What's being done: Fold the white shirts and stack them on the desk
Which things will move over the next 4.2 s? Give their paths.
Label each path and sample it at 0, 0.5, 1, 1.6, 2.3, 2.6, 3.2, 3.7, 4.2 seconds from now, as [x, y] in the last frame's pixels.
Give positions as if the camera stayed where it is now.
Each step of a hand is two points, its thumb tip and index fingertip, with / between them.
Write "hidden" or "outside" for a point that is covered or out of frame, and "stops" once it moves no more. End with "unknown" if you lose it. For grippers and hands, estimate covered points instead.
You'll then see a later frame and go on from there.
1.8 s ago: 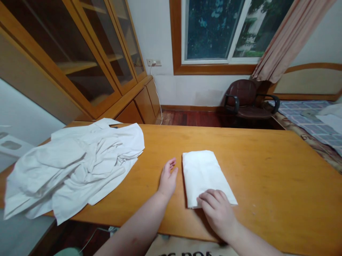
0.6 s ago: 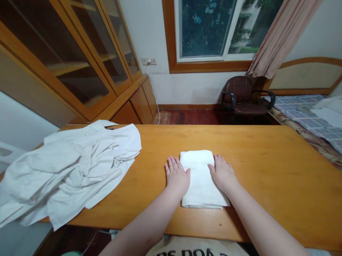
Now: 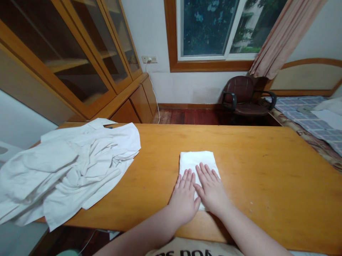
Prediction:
folded white shirt: [200, 176] [201, 180] [199, 193] [226, 183] [276, 156] [278, 157] [284, 159] stops
white shirt with dark striped trim: [96, 125] [96, 125] [96, 125] [96, 125] [96, 125] [96, 125] [96, 125] [96, 125] [109, 138]
left hand: [197, 197]/[195, 174] [182, 184]/[178, 170] [189, 186]/[191, 174] [192, 185]/[188, 173] [161, 168]/[162, 159] [161, 168]/[162, 158] [161, 169]/[162, 159] [154, 165]/[154, 155] [127, 152]/[127, 154]
right hand: [195, 184]/[197, 167] [219, 175]/[217, 166] [214, 185]/[212, 174] [235, 178]/[234, 175] [285, 155]/[292, 159] unknown

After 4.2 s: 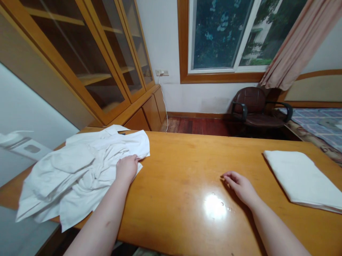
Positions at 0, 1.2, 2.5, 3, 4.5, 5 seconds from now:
white long-sleeved collared shirt: [85, 171] [107, 177] [182, 186] [192, 185] [186, 187] [186, 176]
white shirt with dark striped trim: [123, 144] [107, 165] stops
left hand: [138, 159]/[137, 160] [89, 163]/[88, 161] [172, 131]/[174, 123] [172, 186]/[174, 162] [131, 167]/[132, 165] [140, 143]/[145, 139]
right hand: [224, 176]/[223, 179] [225, 178]/[224, 179] [214, 170]/[209, 169] [263, 162]/[256, 162] [272, 157]/[274, 161] [229, 145]/[230, 141]

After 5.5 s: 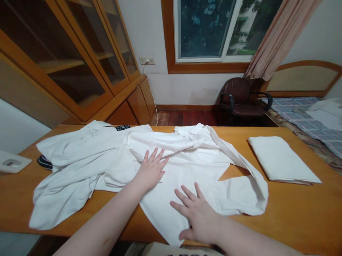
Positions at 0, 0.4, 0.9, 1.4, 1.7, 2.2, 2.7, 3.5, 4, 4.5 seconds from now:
white long-sleeved collared shirt: [184, 172] [189, 169] [192, 173] [190, 172] [193, 172] [190, 170] [191, 167] [192, 174] [194, 175] [194, 178]
white shirt with dark striped trim: [85, 164] [85, 164] [83, 162] [77, 156] stops
left hand: [162, 169]/[168, 159] [134, 156]/[136, 149] [120, 161]/[118, 155] [149, 200]/[155, 181] [141, 187]/[147, 184] [71, 157]/[68, 152] [144, 186]/[150, 175] unknown
right hand: [181, 245]/[171, 203] [211, 206]/[207, 207] [210, 192]/[207, 183] [204, 213]/[199, 187] [212, 213]/[205, 187] [216, 203]/[208, 193] [208, 218]/[198, 213] [259, 189]/[255, 194] [234, 192]/[234, 199] [228, 208]/[222, 196]

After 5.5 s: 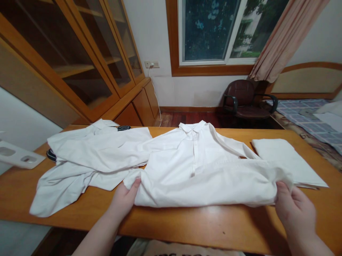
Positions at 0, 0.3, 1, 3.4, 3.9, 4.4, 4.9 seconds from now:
left hand: [139, 179]/[142, 176] [150, 196]/[151, 190] [138, 145]/[136, 144] unknown
right hand: [274, 184]/[269, 187] [247, 194]/[248, 193] [198, 191]/[198, 175] unknown

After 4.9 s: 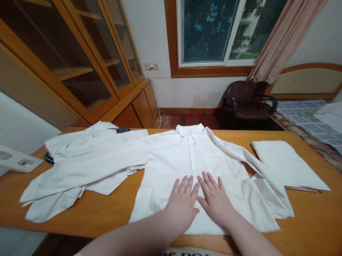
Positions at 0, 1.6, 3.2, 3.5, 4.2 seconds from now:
right hand: [198, 196]/[198, 178] [335, 160]/[337, 158] unknown

